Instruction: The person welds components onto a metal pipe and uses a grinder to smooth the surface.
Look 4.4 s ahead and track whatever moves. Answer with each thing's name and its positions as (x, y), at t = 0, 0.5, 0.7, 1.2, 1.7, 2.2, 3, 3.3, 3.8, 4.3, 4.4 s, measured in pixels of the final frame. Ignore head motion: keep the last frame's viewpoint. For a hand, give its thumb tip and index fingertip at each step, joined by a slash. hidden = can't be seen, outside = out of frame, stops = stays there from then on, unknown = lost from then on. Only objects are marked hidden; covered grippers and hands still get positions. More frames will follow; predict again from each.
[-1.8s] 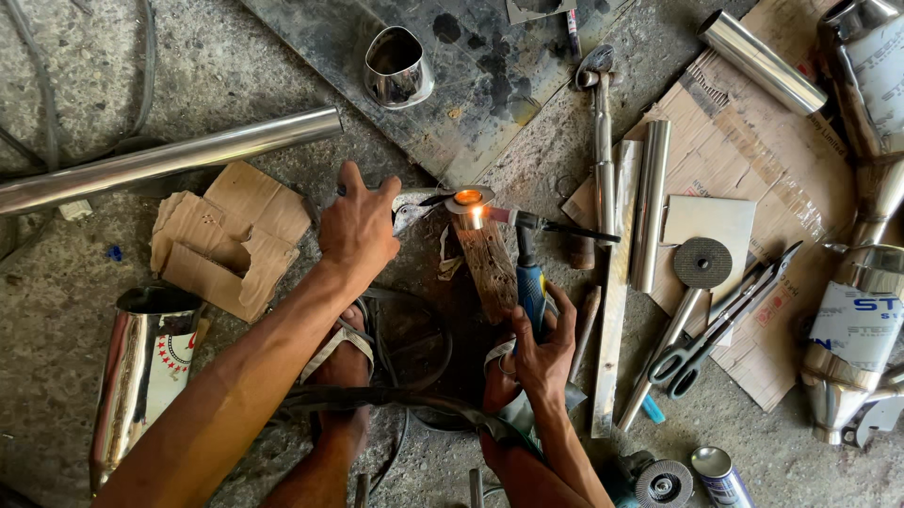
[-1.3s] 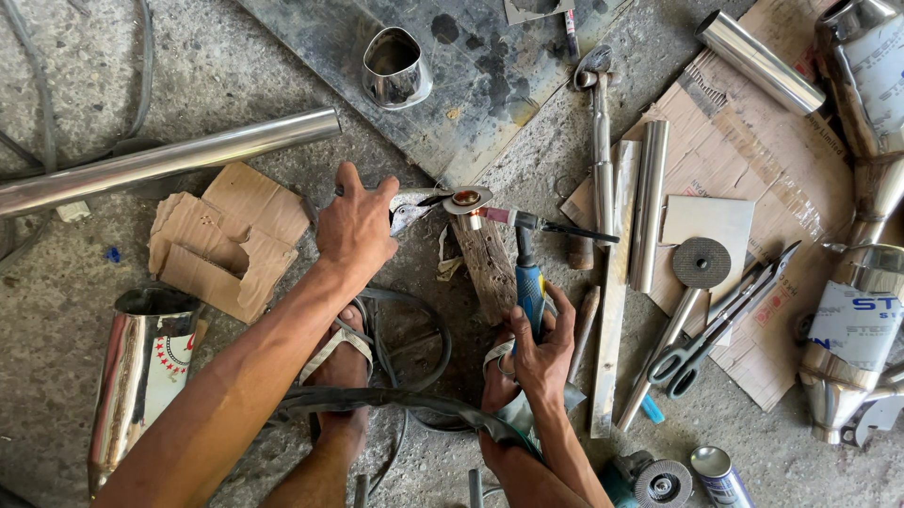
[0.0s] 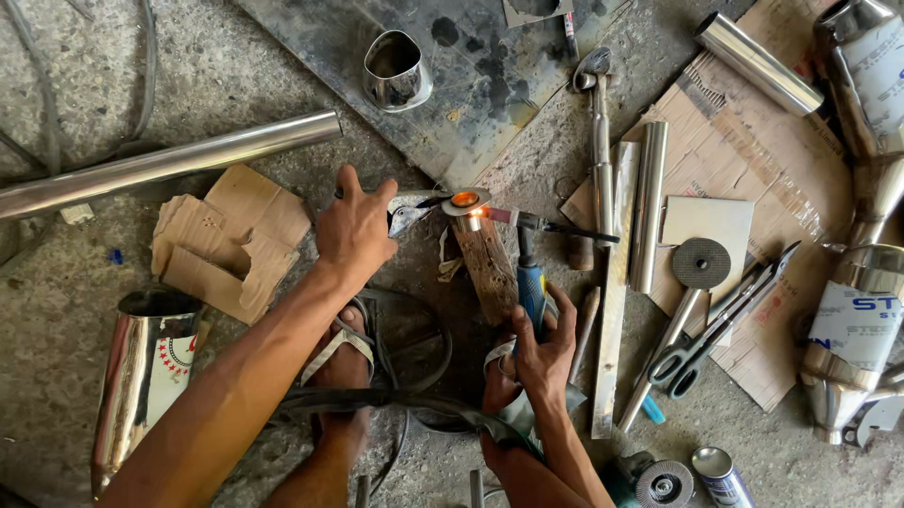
TIG welding torch with blue handle: (530, 281) (527, 279) (529, 277) (525, 275) (525, 274) (526, 275) (586, 304) (602, 334) (544, 342) (511, 358) (509, 356)
metal ground clamp with cable: (407, 207) (405, 200) (405, 197) (404, 198) (405, 198) (406, 197) (360, 189) (358, 195) (331, 281) stops
short steel pipe with flange: (468, 207) (457, 211) (454, 212) (455, 213) (455, 213) (454, 211) (382, 229) (416, 207) (375, 292) stops
left hand: (385, 239)/(386, 189) (392, 234)/(387, 176) (392, 233)/(387, 174) (396, 233)/(386, 176) (396, 232)/(387, 176) (396, 231)/(388, 175) (364, 206)/(350, 155) (378, 207)/(334, 196) (348, 272)/(320, 247) (349, 295)/(312, 261) (344, 296)/(314, 260)
right hand: (521, 309)/(552, 283) (519, 311)/(550, 285) (521, 307)/(550, 282) (517, 306)/(547, 279) (519, 305)/(547, 280) (520, 306)/(549, 279) (576, 340)/(602, 310) (591, 389)/(634, 345) (543, 392)/(567, 346) (517, 410)/(530, 360) (515, 407)/(526, 354)

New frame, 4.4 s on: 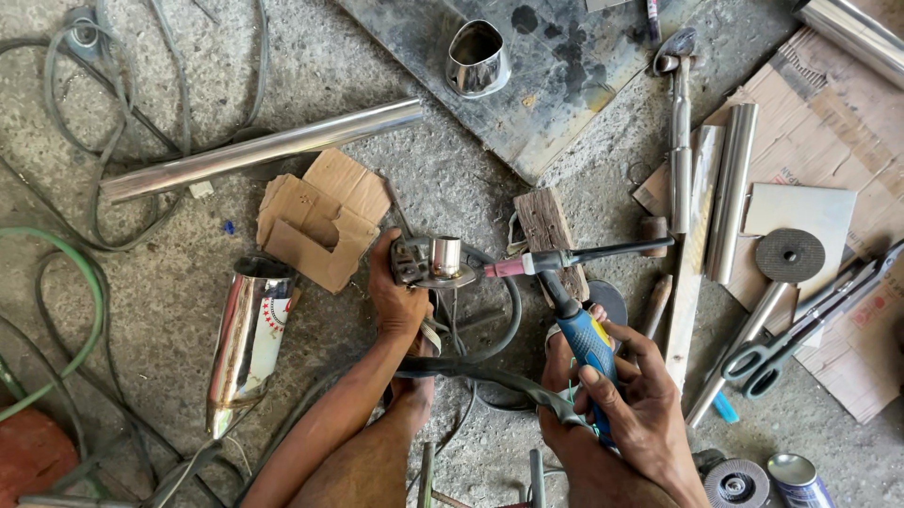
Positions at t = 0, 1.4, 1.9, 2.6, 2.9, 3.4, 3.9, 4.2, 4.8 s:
TIG welding torch with blue handle: (581, 329) (558, 322) (559, 322) (559, 321) (559, 323) (560, 322) (560, 324) (565, 329) (568, 311)
short steel pipe with flange: (446, 261) (442, 265) (445, 267) (442, 268) (444, 269) (444, 268) (445, 269) (448, 266) (463, 252)
right hand: (586, 376)/(597, 328) (565, 364)/(575, 322) (563, 364)/(576, 324) (565, 365)/(575, 324) (564, 367)/(575, 327) (566, 366)/(576, 326) (565, 368)/(576, 327) (566, 377)/(591, 330) (572, 356)/(590, 313)

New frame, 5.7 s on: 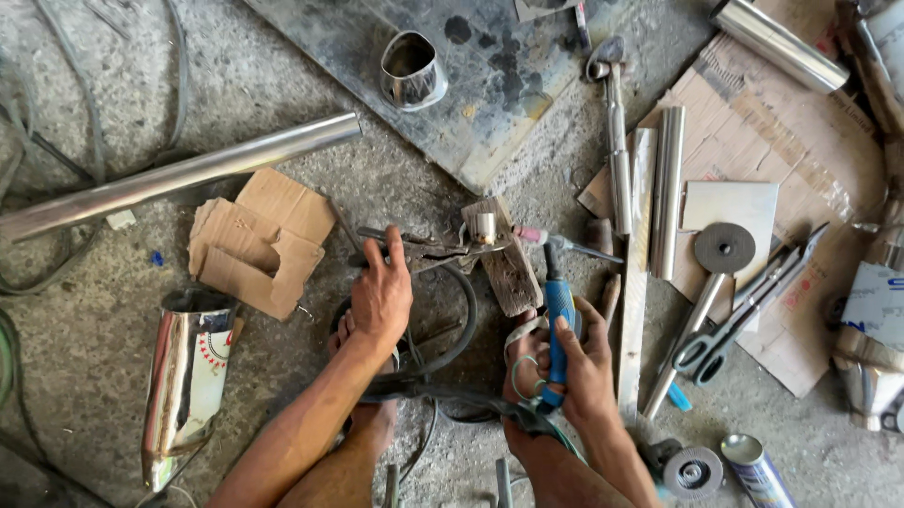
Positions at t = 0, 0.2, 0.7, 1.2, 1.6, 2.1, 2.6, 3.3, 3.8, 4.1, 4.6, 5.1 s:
left hand: (388, 275)/(391, 229) (384, 270)/(392, 226) (381, 251)/(392, 214) (381, 249)/(391, 214) (378, 252)/(391, 215) (378, 252)/(391, 214) (379, 254)/(389, 214) (378, 252)/(392, 214) (381, 252)/(391, 216) (383, 251)/(391, 214) (380, 254)/(391, 216) (386, 257)/(390, 210)

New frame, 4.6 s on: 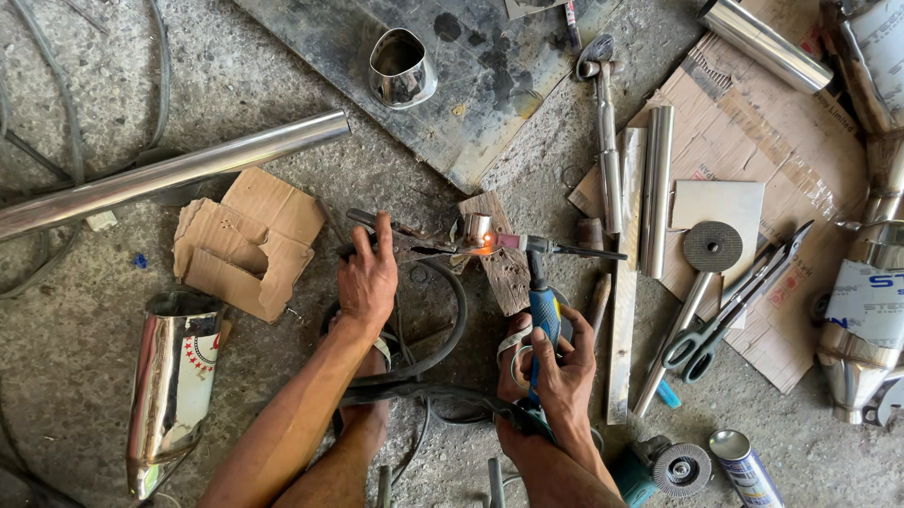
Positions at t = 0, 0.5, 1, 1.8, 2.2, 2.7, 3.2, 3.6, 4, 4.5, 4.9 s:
TIG welding torch with blue handle: (544, 303) (557, 302) (576, 303) (562, 313) (555, 303) (548, 303) (545, 304) (551, 303) (546, 303) (549, 303) (553, 303)
metal ground clamp with cable: (411, 244) (412, 241) (425, 200) (453, 274) stops
short steel pipe with flange: (477, 233) (476, 228) (477, 136) (485, 220) (484, 225) stops
left hand: (370, 255)/(381, 216) (377, 258)/(380, 210) (438, 222)/(413, 251) (460, 289)/(459, 321) (461, 297)/(447, 318) (464, 297)/(445, 321) (462, 296)/(448, 325) (461, 295)/(444, 329) (462, 295)/(447, 326) (462, 296)/(442, 333) (459, 289)/(444, 330)
right hand: (537, 333)/(556, 312) (550, 331)/(571, 312) (569, 329)/(590, 314) (549, 346)/(580, 322) (545, 335)/(572, 310) (537, 338)/(562, 313) (535, 338)/(561, 314) (539, 337)/(567, 314) (537, 337)/(560, 314) (539, 336)/(566, 312) (542, 335)/(570, 312)

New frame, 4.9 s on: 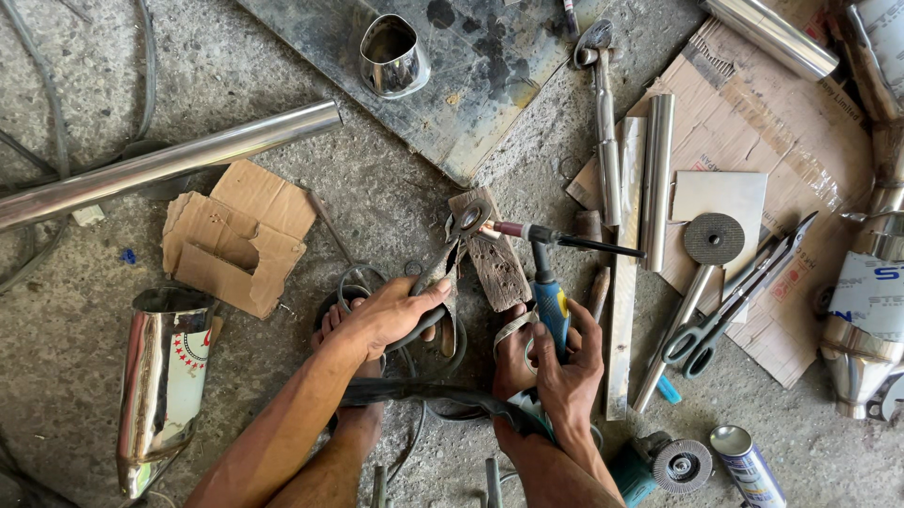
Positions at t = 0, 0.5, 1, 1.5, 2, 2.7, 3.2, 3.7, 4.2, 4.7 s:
TIG welding torch with blue handle: (549, 295) (550, 286) (555, 283) (555, 280) (552, 279) (549, 276) (551, 276) (549, 275) (575, 271) (580, 265)
metal ground clamp with cable: (439, 267) (405, 230) (417, 239) (420, 239) (424, 236) (424, 235) (423, 235) (424, 234) (404, 197) (394, 181)
short steel pipe with flange: (475, 217) (463, 193) (479, 212) (480, 209) (483, 208) (482, 207) (481, 206) (482, 207) (465, 170) (450, 143)
left hand: (452, 281)/(438, 323) (406, 243)/(367, 265) (421, 256)/(376, 278) (427, 251)/(389, 274) (434, 246)/(396, 271) (437, 246)/(398, 271) (436, 246)/(397, 272) (437, 245)/(396, 270) (411, 225)/(376, 193) (483, 243)/(487, 189)
right hand: (538, 327)/(567, 304) (549, 314)/(572, 294) (551, 309)/(574, 287) (547, 310)/(574, 283) (539, 307)/(571, 277) (536, 306)/(566, 275) (538, 304)/(569, 275) (539, 304)/(569, 276) (578, 296)/(588, 273) (566, 301)/(600, 264)

